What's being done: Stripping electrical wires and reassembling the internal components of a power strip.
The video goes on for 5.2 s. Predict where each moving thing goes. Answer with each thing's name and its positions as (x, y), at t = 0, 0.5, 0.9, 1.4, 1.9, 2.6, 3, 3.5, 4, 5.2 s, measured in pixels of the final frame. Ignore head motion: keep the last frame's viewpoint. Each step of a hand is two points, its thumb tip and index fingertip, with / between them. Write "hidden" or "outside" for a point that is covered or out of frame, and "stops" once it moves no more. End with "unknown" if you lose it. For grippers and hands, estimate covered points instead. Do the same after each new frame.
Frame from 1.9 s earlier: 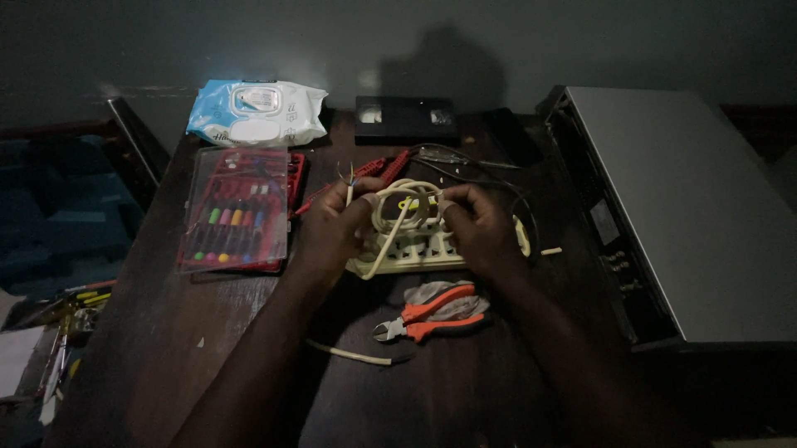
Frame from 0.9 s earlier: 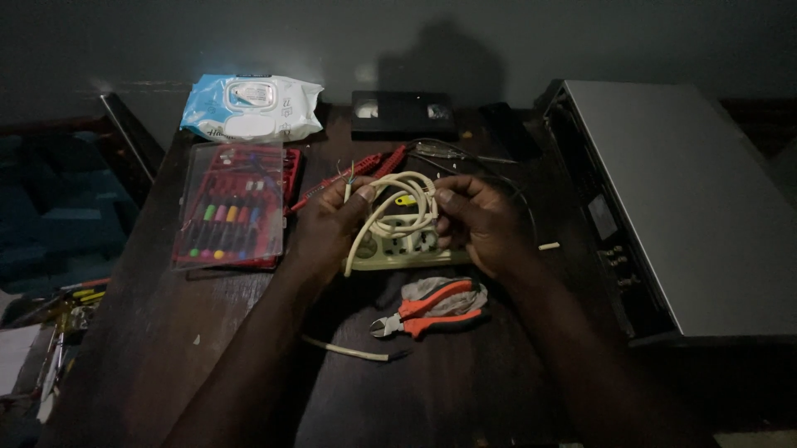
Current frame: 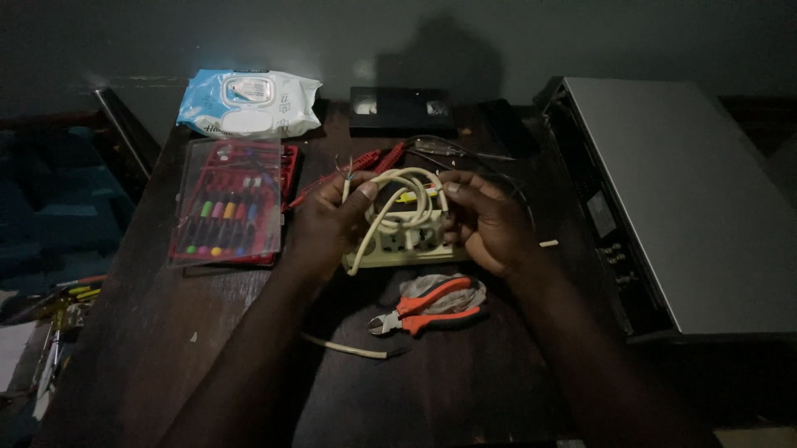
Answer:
coiled white power cord: (400, 202) (399, 204) (399, 204) (390, 209) (396, 232) (403, 252) (403, 251) (401, 251) (401, 252) (408, 264)
left hand: (374, 188)/(382, 182) (376, 190)/(383, 182) (378, 191)/(385, 181) (345, 184)/(361, 165) (338, 188)/(354, 166) (354, 181)/(363, 170) (364, 183)/(373, 175) (360, 190)/(378, 180) (360, 188)/(382, 179) (393, 208)/(416, 206)
right hand: (446, 189)/(438, 182) (441, 189)/(435, 189) (440, 190)/(436, 189) (431, 204)/(430, 193) (503, 160)/(500, 151) (485, 191)/(480, 180) (457, 201)/(454, 190) (422, 227)/(421, 217) (422, 224)/(417, 216) (410, 220)/(413, 214)

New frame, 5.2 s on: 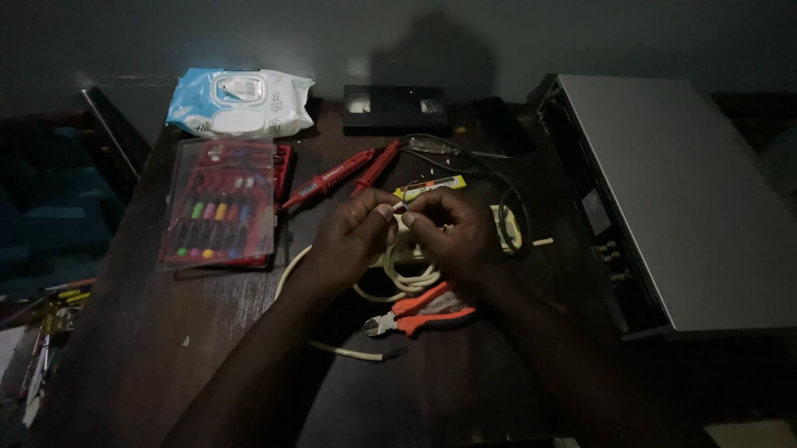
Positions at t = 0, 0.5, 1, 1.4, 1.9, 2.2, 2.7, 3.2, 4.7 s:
left hand: (385, 208)/(408, 206) (386, 209)/(401, 209) (400, 205)/(402, 210) (393, 197)/(397, 217) (365, 181)/(373, 197) (372, 208)/(392, 187) (393, 207)/(400, 206) (396, 210)/(397, 219) (383, 223)/(408, 204)
right hand: (402, 220)/(405, 214) (403, 215)/(408, 217) (398, 229)/(408, 241) (399, 226)/(408, 244) (415, 214)/(420, 238) (427, 197)/(421, 216) (417, 203)/(415, 207) (412, 209)/(410, 206) (423, 209)/(420, 211)

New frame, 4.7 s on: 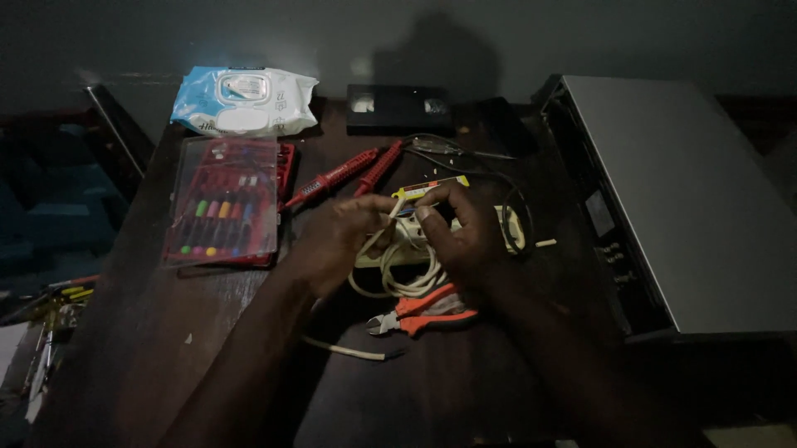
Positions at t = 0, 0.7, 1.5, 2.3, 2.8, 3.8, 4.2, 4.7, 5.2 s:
coiled white power cord: (403, 265) (407, 267) (404, 266) (400, 268) (394, 267) (379, 281) (378, 282) (386, 278) (396, 275)
orange-handled cutting pliers: (413, 315) (413, 315) (413, 315) (413, 315) (413, 315) (399, 243) (408, 231) (398, 227) (398, 225)
left hand: (386, 223)/(410, 203) (389, 213)/(394, 205) (385, 204)/(391, 206) (397, 209)/(397, 211) (356, 188)/(357, 185) (353, 186)/(355, 183) (355, 183)/(358, 185) (348, 180)/(348, 183) (354, 183)/(353, 186)
right hand: (426, 209)/(422, 211) (423, 210)/(409, 208) (405, 225)/(397, 202) (403, 217)/(397, 213) (438, 334)/(429, 286) (400, 270)/(417, 269) (411, 233)/(405, 257) (403, 260)/(392, 254) (405, 237)/(391, 235)

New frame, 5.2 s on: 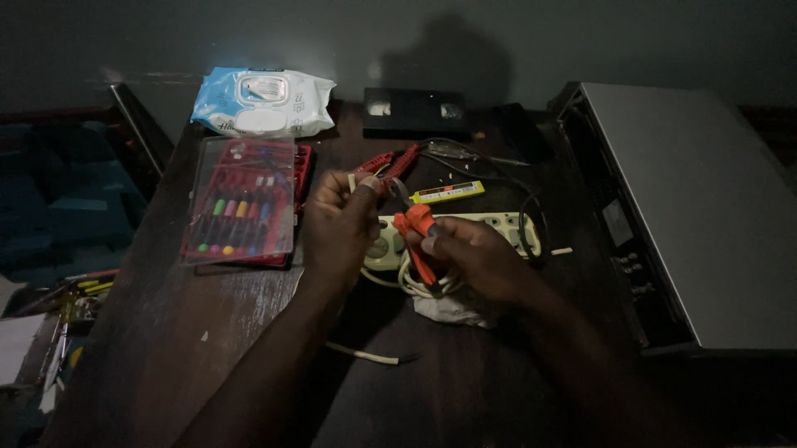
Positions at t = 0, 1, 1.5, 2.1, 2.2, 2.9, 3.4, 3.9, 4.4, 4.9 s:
coiled white power cord: (413, 276) (417, 273) (418, 272) (417, 274) (417, 274) (414, 277) (417, 283) (423, 288) (435, 291) (433, 291)
orange-handled cutting pliers: (417, 227) (422, 220) (423, 220) (426, 214) (426, 215) (420, 216) (428, 217) (436, 220) stops
left hand: (375, 183)/(373, 187) (376, 183)/(379, 183) (374, 182)/(376, 177) (379, 185)/(391, 186) (377, 189)/(389, 188) (381, 179)/(389, 184) (395, 190)/(399, 188) (400, 193)/(404, 194) stops
right hand: (424, 239)/(409, 236) (428, 254)/(417, 248) (424, 249)/(413, 241) (430, 241)/(422, 245) (428, 242)/(421, 244) (425, 240)/(415, 234) (412, 242)/(434, 228) stops

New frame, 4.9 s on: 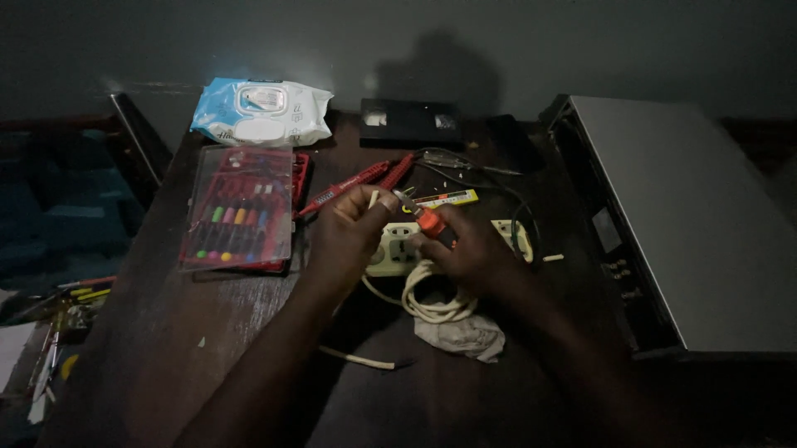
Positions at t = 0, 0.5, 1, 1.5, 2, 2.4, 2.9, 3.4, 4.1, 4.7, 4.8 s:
coiled white power cord: (428, 296) (424, 298) (428, 299) (425, 300) (429, 302) (433, 301) (435, 302) (395, 307) (431, 299) (434, 302) (437, 302)
orange-handled cutting pliers: (431, 224) (430, 226) (430, 226) (430, 227) (430, 227) (443, 219) (456, 249) (434, 284) (467, 236) stops
left hand: (395, 199)/(401, 203) (393, 197)/(404, 200) (401, 201)/(408, 204) (394, 197)/(401, 202) (395, 197)/(404, 200) (393, 209)/(406, 200) (389, 220)/(401, 195) (393, 217)/(404, 196) (423, 226)/(426, 209) (418, 224)/(422, 217) (417, 221)/(419, 216)
right hand: (418, 246)/(428, 230) (409, 250)/(410, 238) (418, 249)/(423, 205) (412, 248)/(420, 213) (412, 245)/(426, 223) (423, 239)/(434, 222) (424, 260)/(431, 242) (400, 287)/(405, 277) (435, 222)/(435, 221) stops

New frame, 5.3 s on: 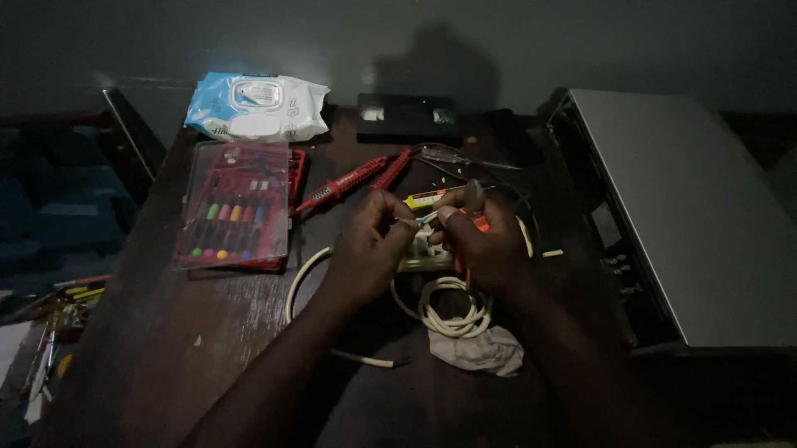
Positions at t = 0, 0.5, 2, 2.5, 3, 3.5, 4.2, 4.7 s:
coiled white power cord: (447, 307) (441, 308) (412, 307) (431, 299) (433, 298) (432, 297) (429, 299) (423, 298)
orange-handled cutting pliers: (474, 227) (469, 228) (404, 223) (466, 203) (493, 189) (451, 194) (437, 216) (432, 218)
left hand: (411, 222)/(411, 220) (417, 220)/(424, 231) (374, 198)/(378, 208) (382, 206)/(390, 197) (389, 223)/(399, 198) (390, 202)/(389, 190) (395, 202)/(392, 198) (390, 197)/(389, 194)
right hand: (446, 213)/(437, 212) (437, 226)/(432, 224) (386, 267)/(402, 231) (442, 214)/(463, 221) (470, 183)/(451, 203) (461, 238)/(448, 224) (450, 248)/(437, 225) (438, 251)/(443, 217)

